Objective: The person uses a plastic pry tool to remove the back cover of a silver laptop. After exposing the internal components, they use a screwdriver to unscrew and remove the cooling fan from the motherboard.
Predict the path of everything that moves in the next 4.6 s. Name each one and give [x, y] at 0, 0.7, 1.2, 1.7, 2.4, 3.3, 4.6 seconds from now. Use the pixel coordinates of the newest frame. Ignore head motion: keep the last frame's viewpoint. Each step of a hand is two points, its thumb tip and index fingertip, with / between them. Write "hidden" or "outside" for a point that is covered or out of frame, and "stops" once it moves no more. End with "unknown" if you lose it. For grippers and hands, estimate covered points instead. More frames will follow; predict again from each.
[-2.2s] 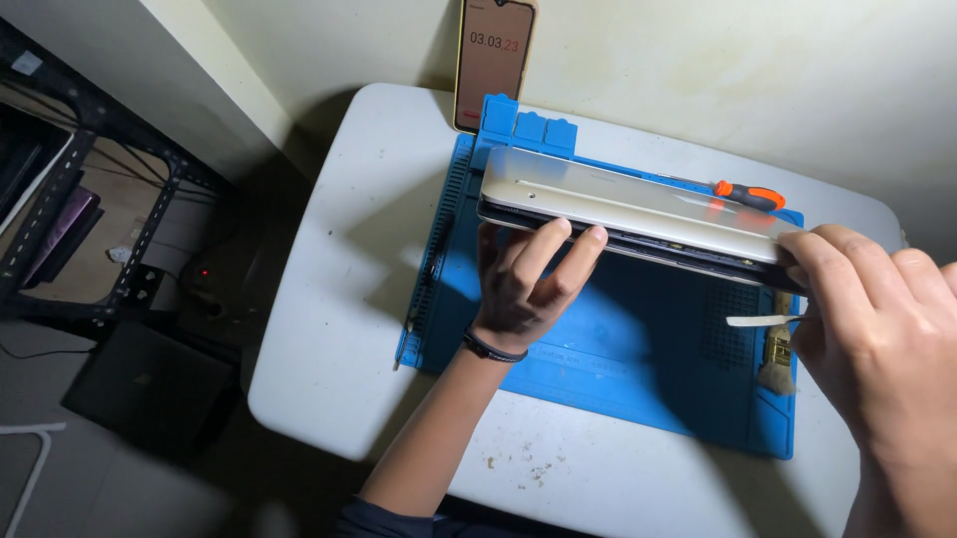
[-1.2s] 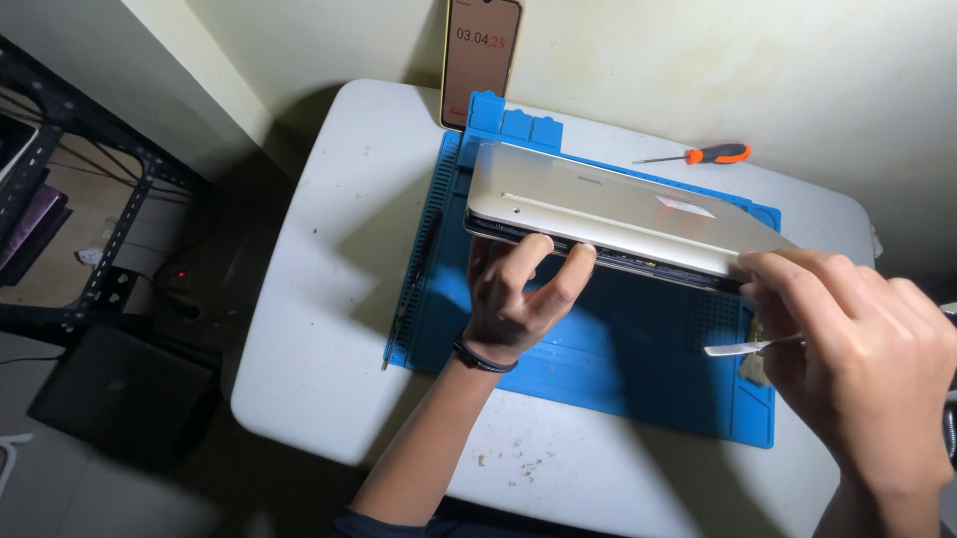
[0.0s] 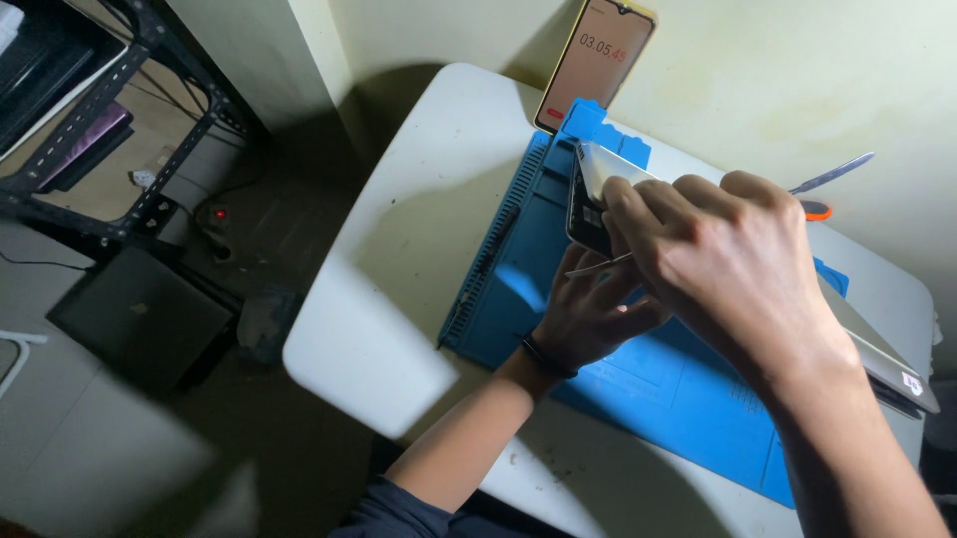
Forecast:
silver laptop back cover: [733, 257] [843, 277] [812, 284] [811, 293] [777, 298] [683, 211] [772, 204]
laptop body: [703, 291] [709, 261] [756, 338] [698, 338] [714, 336] [701, 310] [701, 310]
thin silver pry tool: [718, 217] [833, 239] [781, 293] [755, 305] [700, 340] [818, 340] [627, 357]
left hand: [668, 289]/[675, 295] [646, 293]/[666, 295] [656, 299]/[636, 328] [590, 326]/[601, 321] [564, 252]/[585, 242] [530, 220]/[525, 183] [577, 193]/[581, 168]
right hand: [631, 182]/[654, 228] [691, 174]/[706, 161] [652, 271]/[648, 257] [663, 307]/[655, 305] [626, 319]/[623, 321] [831, 335]/[818, 342] [577, 360]/[590, 328]

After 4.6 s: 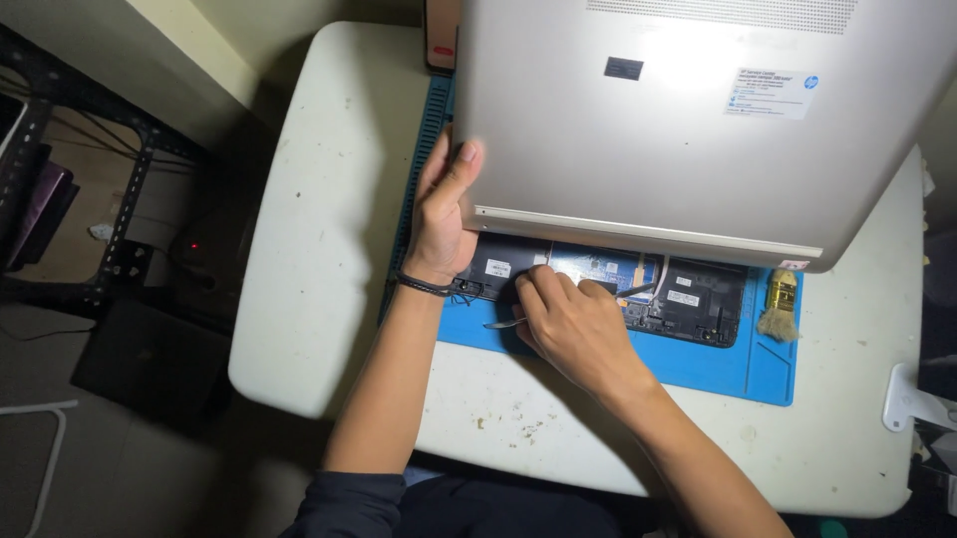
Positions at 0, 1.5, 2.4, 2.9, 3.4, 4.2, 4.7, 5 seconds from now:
silver laptop back cover: [680, 105] [571, 24] [611, 44] [721, 43] [743, 19] [691, 37] stops
thin silver pry tool: [576, 306] [749, 235] hidden hidden hidden hidden hidden hidden
left hand: [470, 149]/[471, 119] [387, 99]/[402, 75] [420, 108]/[423, 80] [507, 109]/[518, 99] [531, 69]/[515, 2] [522, 77]/[502, 9] [519, 106]/[513, 41] [525, 128]/[517, 74]
right hand: [527, 321]/[529, 286] [751, 244]/[743, 232] [775, 196]/[804, 174] [803, 166]/[836, 152] [820, 146]/[862, 140] [794, 152]/[806, 125] [787, 160]/[800, 120] [789, 157]/[788, 138]

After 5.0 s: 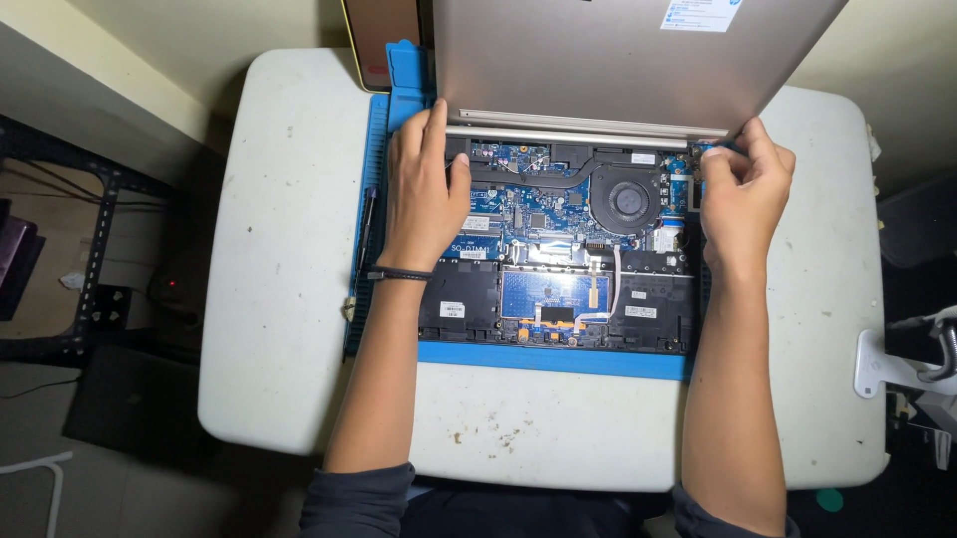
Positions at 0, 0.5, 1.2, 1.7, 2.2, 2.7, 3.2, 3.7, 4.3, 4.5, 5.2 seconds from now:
silver laptop back cover: [621, 48] [600, 54] stops
black precision screwdriver with blue cap: [359, 266] [359, 266] [359, 266] [359, 266] [359, 266] [346, 304] [370, 295] [433, 282] [534, 261] [548, 241] [666, 226]
left hand: [459, 154]/[443, 102] [499, 195]/[490, 150] [519, 212]/[520, 179] [526, 209]/[525, 170] [528, 214]/[527, 174] [376, 208]/[391, 175] [376, 219]/[379, 190] [417, 198]/[416, 170] [504, 195]/[493, 159] [531, 211]/[516, 168] [600, 255]/[608, 247]
right hand: [718, 156]/[714, 137] [710, 181]/[706, 167] [706, 217]/[708, 208] [701, 195]/[699, 206] [706, 207]/[710, 240] [712, 274]/[706, 237] [725, 281]/[727, 235] [736, 240]/[741, 220] [565, 237]/[556, 215] [546, 254]/[544, 223] [669, 222]/[664, 217]

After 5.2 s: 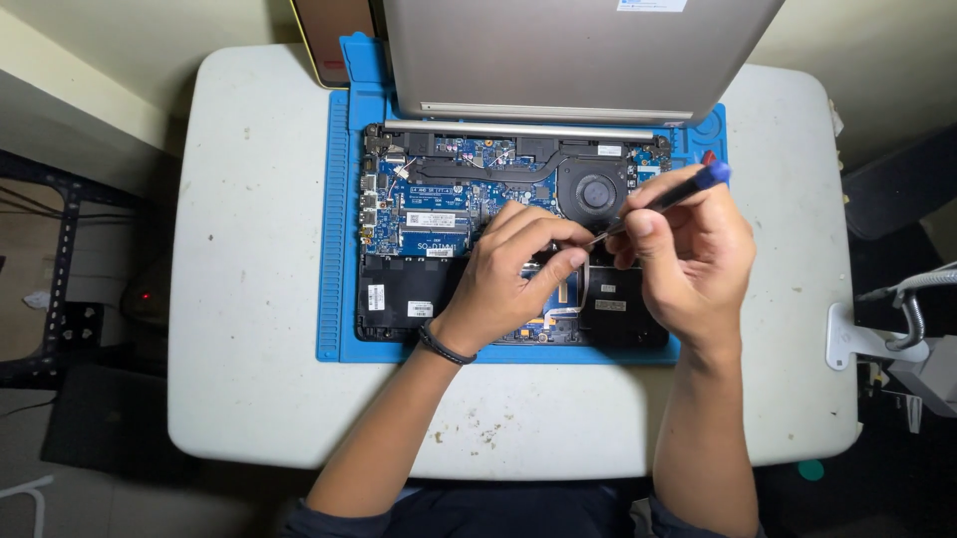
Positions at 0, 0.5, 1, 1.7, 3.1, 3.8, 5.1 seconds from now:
black precision screwdriver with blue cap: [643, 212] [678, 195] [668, 201] [571, 183] [554, 176] [540, 173] [558, 185]
left hand: [578, 246]/[586, 236] [545, 245]/[547, 222] [568, 251]/[573, 215] [489, 202]/[508, 194] [484, 198]/[501, 190] [476, 196]/[494, 187] [495, 210]/[507, 198]
right hand: [645, 209]/[640, 204] [695, 189]/[719, 161] [691, 190]/[754, 158] [586, 236]/[589, 232] [601, 234]/[598, 232] [532, 241]/[533, 235] [612, 199]/[614, 183]

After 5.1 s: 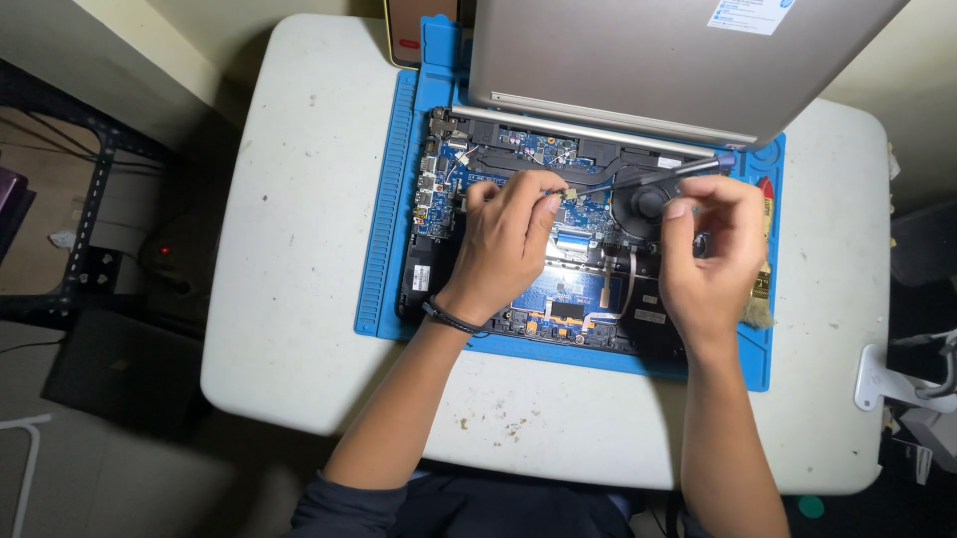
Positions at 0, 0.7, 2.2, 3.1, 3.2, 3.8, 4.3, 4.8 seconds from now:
black precision screwdriver with blue cap: [631, 181] [682, 248] [656, 251] [668, 225] [667, 231] [634, 179] [606, 141] [616, 152]
left hand: [552, 200]/[565, 191] [545, 230]/[557, 227] [521, 227]/[558, 230] [588, 236]/[594, 224] [585, 228]/[592, 231] [561, 207]/[568, 199] [537, 187]/[548, 179] [547, 192]/[557, 185]
right hand: [672, 204]/[678, 188] [721, 232]/[738, 270] [678, 237]/[691, 264] [712, 227]/[691, 227] [702, 225]/[690, 228] [765, 191]/[779, 197] [624, 274]/[637, 290] [631, 279]/[643, 292]

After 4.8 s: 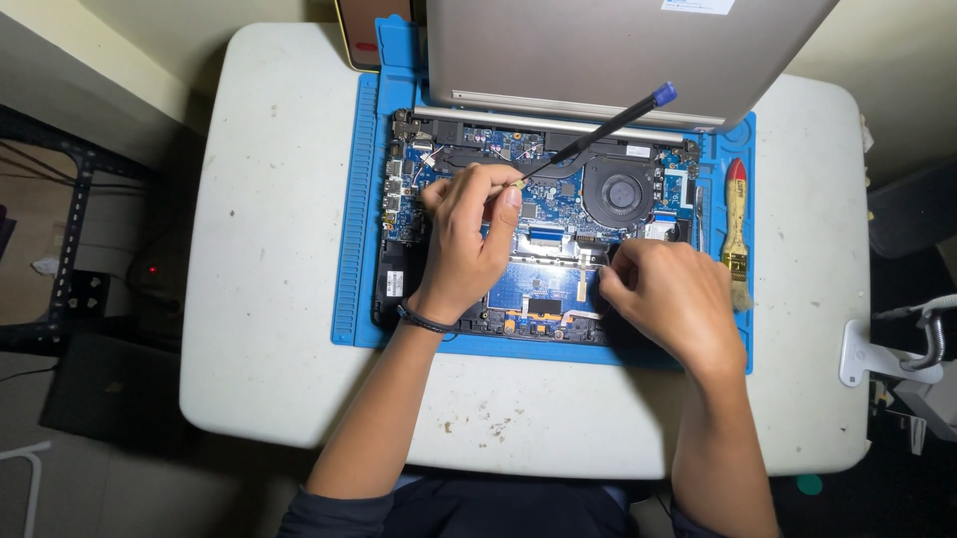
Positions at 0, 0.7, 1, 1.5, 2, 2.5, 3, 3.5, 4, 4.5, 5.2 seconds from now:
black precision screwdriver with blue cap: [580, 145] [656, 216] [649, 214] [583, 170] [583, 186] [587, 193] [585, 192] [585, 193] [587, 196] [590, 197] [604, 188]
left hand: [514, 190]/[525, 182] [584, 238]/[592, 226] [582, 237]/[592, 233] [530, 204]/[535, 202] [528, 211]/[534, 208] [529, 216]/[533, 213] [526, 216]/[533, 210] [525, 217]/[532, 212] [526, 218]/[532, 215] [530, 220]/[536, 216] [539, 213]/[548, 209]
right hand: [608, 271]/[622, 283] [735, 196]/[711, 200] [719, 193]/[698, 194] [635, 238]/[630, 230] [633, 237]/[636, 242] [638, 233]/[640, 243] [646, 237]/[648, 237] [631, 243]/[635, 243] [631, 240]/[638, 240] [621, 235]/[630, 240] [701, 195]/[697, 173]

